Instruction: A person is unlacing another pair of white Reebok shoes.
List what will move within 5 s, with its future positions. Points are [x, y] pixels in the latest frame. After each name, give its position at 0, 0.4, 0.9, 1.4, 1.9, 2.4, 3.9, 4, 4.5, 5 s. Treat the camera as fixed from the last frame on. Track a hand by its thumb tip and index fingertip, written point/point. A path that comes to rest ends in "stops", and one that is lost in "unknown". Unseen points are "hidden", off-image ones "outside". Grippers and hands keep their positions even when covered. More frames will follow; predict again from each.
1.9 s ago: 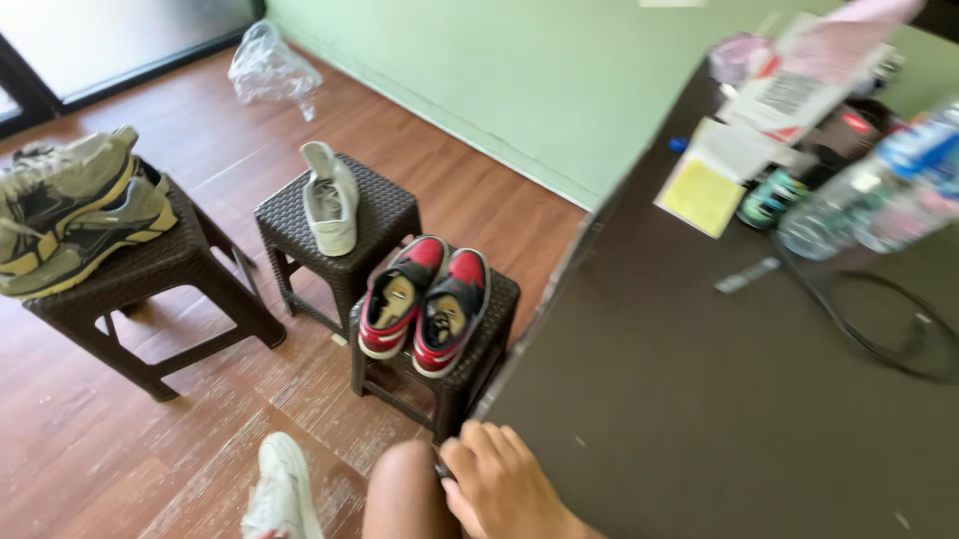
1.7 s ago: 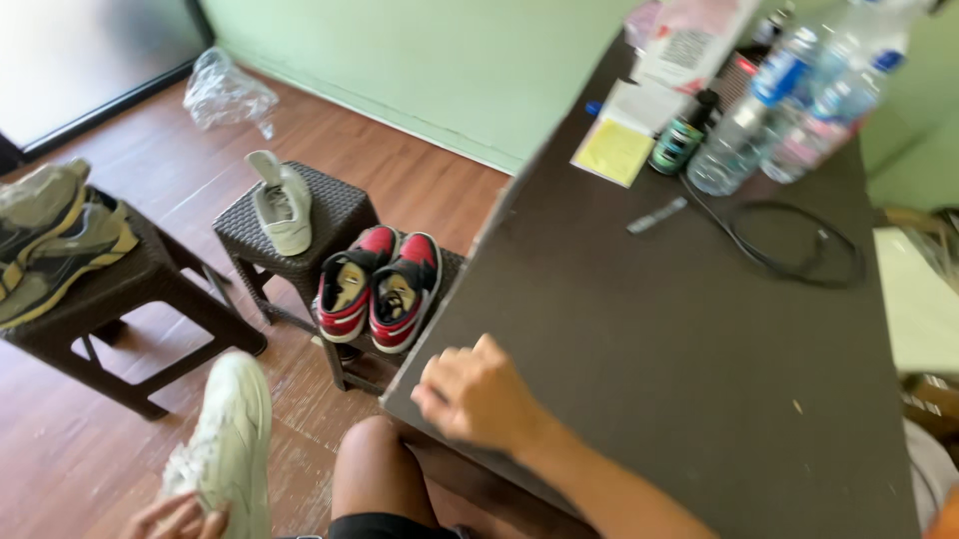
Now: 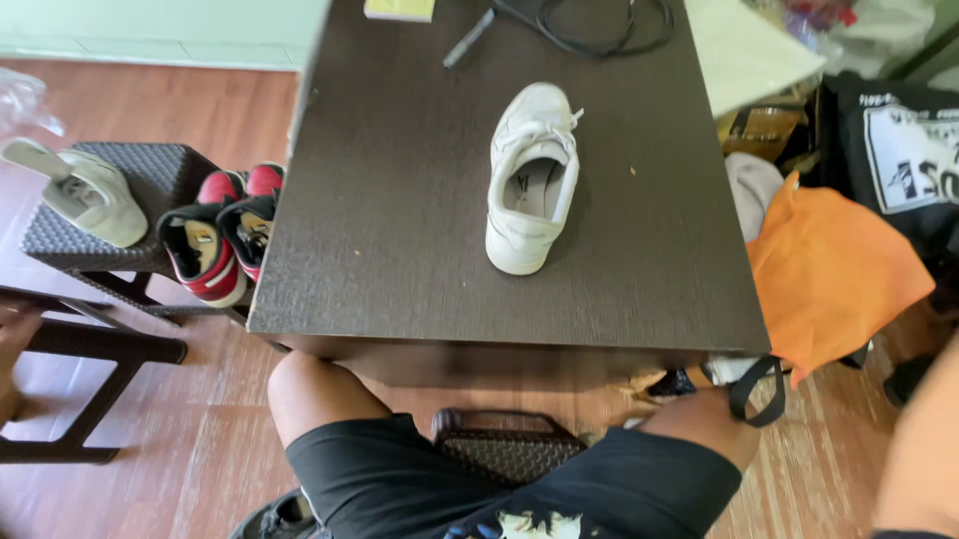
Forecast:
white Reebok sneaker: [532, 180] [523, 186] [526, 195] [523, 185] [528, 182] [528, 174] [524, 177] [528, 173] [522, 175] [542, 160]
white shoelace: [545, 132] [529, 136] [537, 151] [551, 145] [521, 148] [514, 170] [533, 149] [537, 148] [519, 160] [554, 133]
left hand: [72, 404]/[47, 301] [520, 145]/[517, 110] [526, 147]/[527, 135] [519, 152]/[523, 141] [495, 155]/[503, 154] [391, 88]/[381, 57] [497, 155]/[506, 147] [495, 143]/[498, 145] [481, 145]/[485, 129] [518, 159]/[513, 151]
right hand: [897, 126]/[907, 122] [540, 132]/[557, 122] [552, 134]/[560, 133] [714, 69]/[719, 64] [539, 156]/[545, 145] [560, 126]/[562, 140] [559, 131]/[582, 106] [591, 111]/[601, 143] [552, 160]/[556, 152] [644, 101]/[652, 100]

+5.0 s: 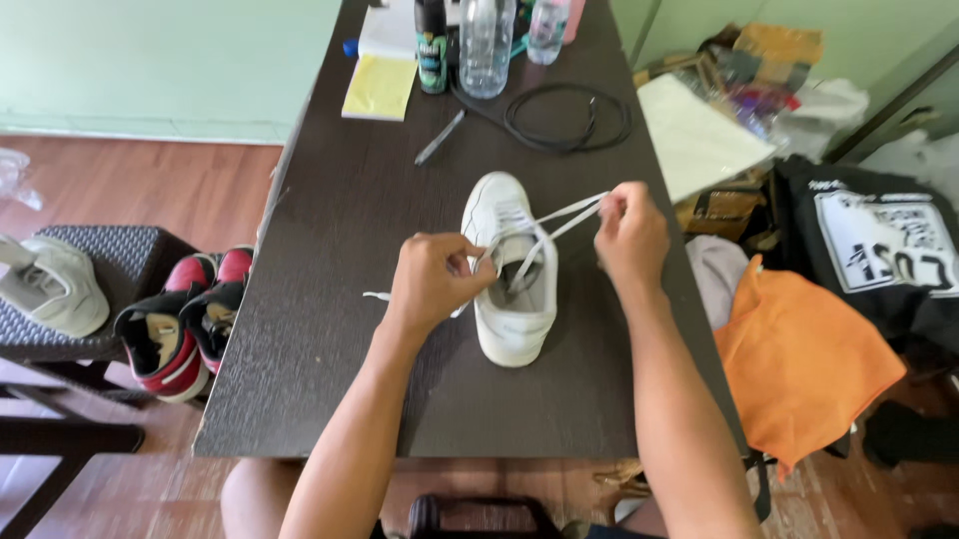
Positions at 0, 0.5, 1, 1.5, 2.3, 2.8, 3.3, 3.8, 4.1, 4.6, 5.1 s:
white Reebok sneaker: [509, 269] [512, 274] [509, 273] [508, 277] [522, 277] [504, 290] [491, 298] stops
white shoelace: [524, 231] [523, 236] [518, 231] [545, 229] [542, 230] [515, 249] [489, 263] [484, 265] stops
left hand: [487, 264]/[482, 256] [488, 260]/[474, 249] [493, 270]/[485, 249] [486, 268]/[484, 254] [475, 343]/[480, 319] [491, 256]/[488, 258] [476, 251]/[483, 274] [474, 257]/[468, 277] [453, 277]/[426, 285] [443, 267]/[430, 212] [443, 259]/[432, 262]
right hand: [611, 200]/[617, 200] [573, 212]/[575, 224] [550, 218]/[560, 252] [682, 177]/[666, 190] [526, 256]/[565, 273] [525, 270]/[555, 282] [523, 276]/[558, 290] [521, 267]/[564, 289] [520, 271]/[564, 292] stops

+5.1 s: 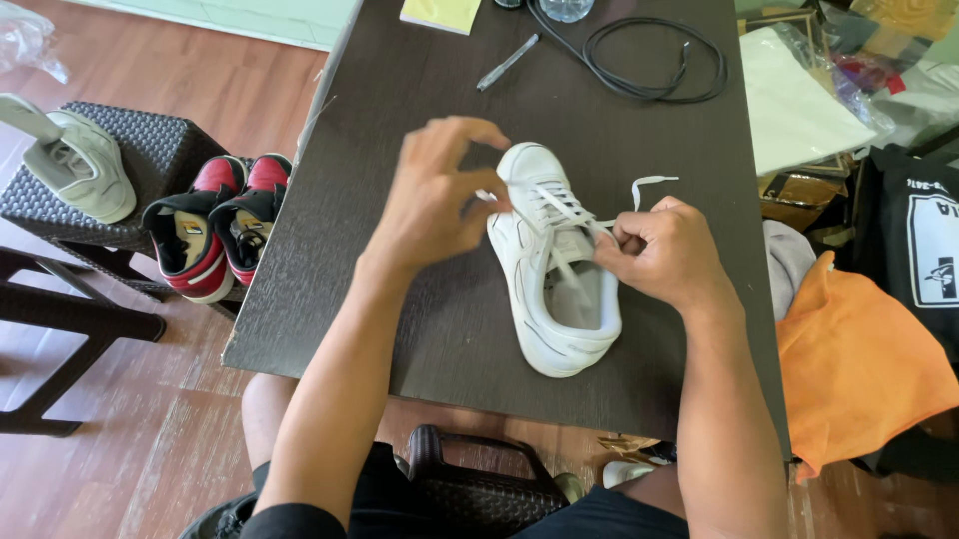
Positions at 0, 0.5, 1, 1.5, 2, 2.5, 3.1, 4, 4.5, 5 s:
white Reebok sneaker: [551, 260] [546, 258] [548, 257] [544, 256] [545, 259] [537, 256] [520, 245] [537, 247] [557, 269] [557, 269]
white shoelace: [554, 214] [555, 205] [561, 211] [560, 204] [565, 210] [565, 207] [556, 206] [599, 212] [582, 218] [564, 217]
left hand: [509, 203]/[497, 205] [511, 196]/[480, 162] [529, 243]/[516, 233] [544, 236]/[525, 215] [535, 238]/[544, 216] [537, 228]/[538, 235] [503, 202]/[499, 203] [512, 204]/[511, 216] [539, 239]/[543, 225] [548, 228]/[548, 225]
right hand: [591, 236]/[634, 257] [598, 215]/[625, 257] [575, 247]/[624, 249] [597, 225]/[597, 228] [594, 218]/[595, 227] [582, 221]/[583, 223] [575, 240]/[585, 250] [755, 152]/[732, 176] [687, 171]/[689, 157] [581, 234]/[609, 253]

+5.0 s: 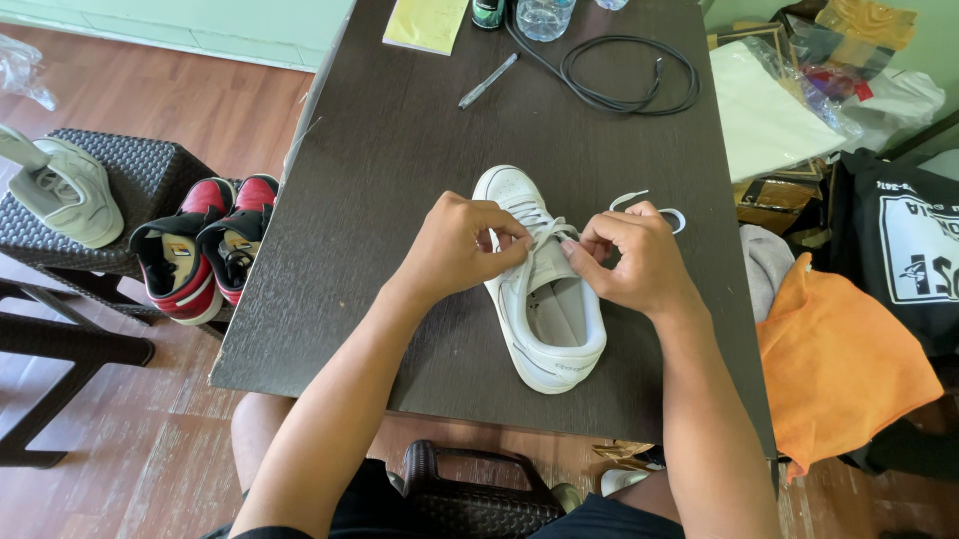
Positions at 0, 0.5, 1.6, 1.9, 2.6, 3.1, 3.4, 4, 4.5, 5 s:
white Reebok sneaker: [539, 280] [571, 280] [573, 280] [589, 270] [603, 252] [596, 251] [545, 258] [552, 255] [524, 295] [508, 313]
white shoelace: [542, 229] [553, 230] [562, 234] [565, 234] [579, 214] [569, 203] [587, 218] [584, 218] [559, 253] [533, 253]
left hand: [529, 240]/[528, 237] [549, 261]/[552, 245] [543, 295]/[526, 291] [514, 292]/[486, 293] [481, 224]/[487, 282] [477, 191]/[443, 124] [524, 239]/[518, 165] [521, 223]/[525, 197] [528, 233]/[514, 229] [515, 245]/[510, 248]
right hand: [561, 245]/[589, 263] [589, 231]/[604, 227] [604, 223]/[619, 226] [621, 216]/[635, 221] [652, 205]/[660, 211] [643, 225]/[645, 237] [591, 246]/[604, 246] [592, 275]/[588, 275] [589, 290]/[592, 272] [537, 287]/[525, 254]

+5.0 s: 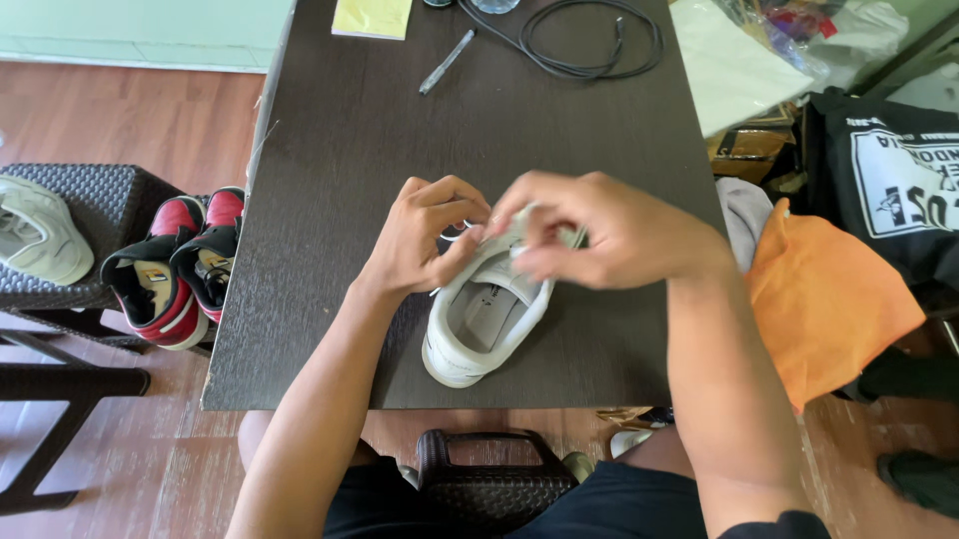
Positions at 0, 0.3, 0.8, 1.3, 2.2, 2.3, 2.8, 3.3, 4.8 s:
white shoelace: [503, 240] [454, 301] [515, 246] [528, 239] [546, 264] [539, 267] [545, 261] [555, 274] [558, 271]
left hand: [490, 231]/[486, 234] [479, 236]/[480, 231] [492, 262]/[482, 248] [484, 247]/[482, 244] [489, 249]/[485, 251] [489, 248]/[484, 250] [491, 253]/[487, 255] [495, 255]/[490, 256] [501, 254]/[482, 261]
right hand: [513, 272]/[499, 240] [503, 224]/[487, 234] [551, 245]/[563, 259] [560, 231]/[553, 230] [575, 289]/[563, 258] [564, 308]/[554, 275] [574, 316]/[577, 285] [601, 321]/[598, 328] [566, 309]/[580, 303]

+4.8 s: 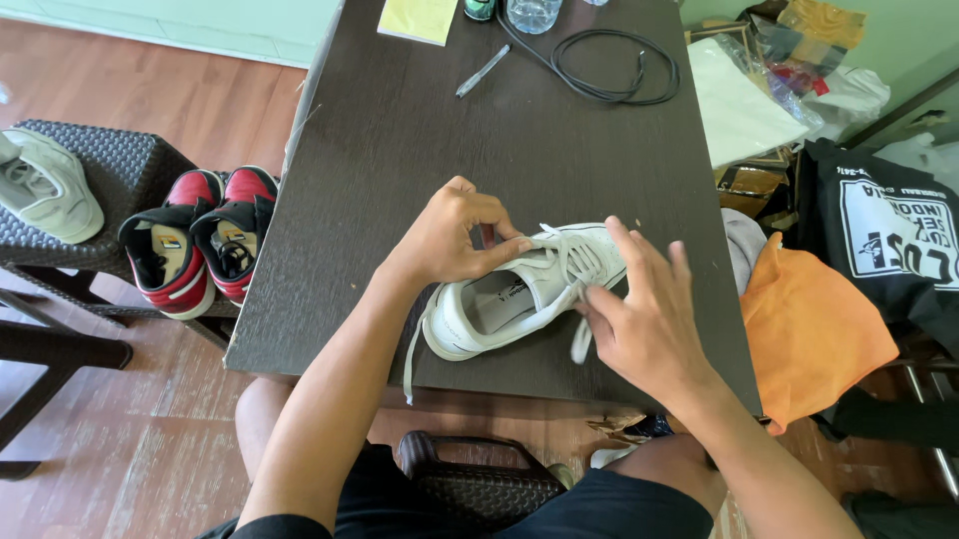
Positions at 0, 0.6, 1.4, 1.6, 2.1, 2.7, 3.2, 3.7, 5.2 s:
white Reebok sneaker: [520, 287] [528, 293] [521, 285] [515, 288] [512, 287] [520, 291] [522, 287] [524, 287] [536, 275]
white shoelace: [577, 269] [575, 295] [584, 315] [579, 281] [563, 258] [563, 257] [563, 237] [560, 239] [572, 241]
right hand: [582, 305]/[595, 301] [592, 332]/[633, 319] [620, 365]/[651, 364] [575, 260]/[584, 254] [539, 247]/[541, 239] [548, 236]/[564, 243] [556, 234]/[558, 222] [557, 206]/[569, 220] [625, 175]/[629, 180]

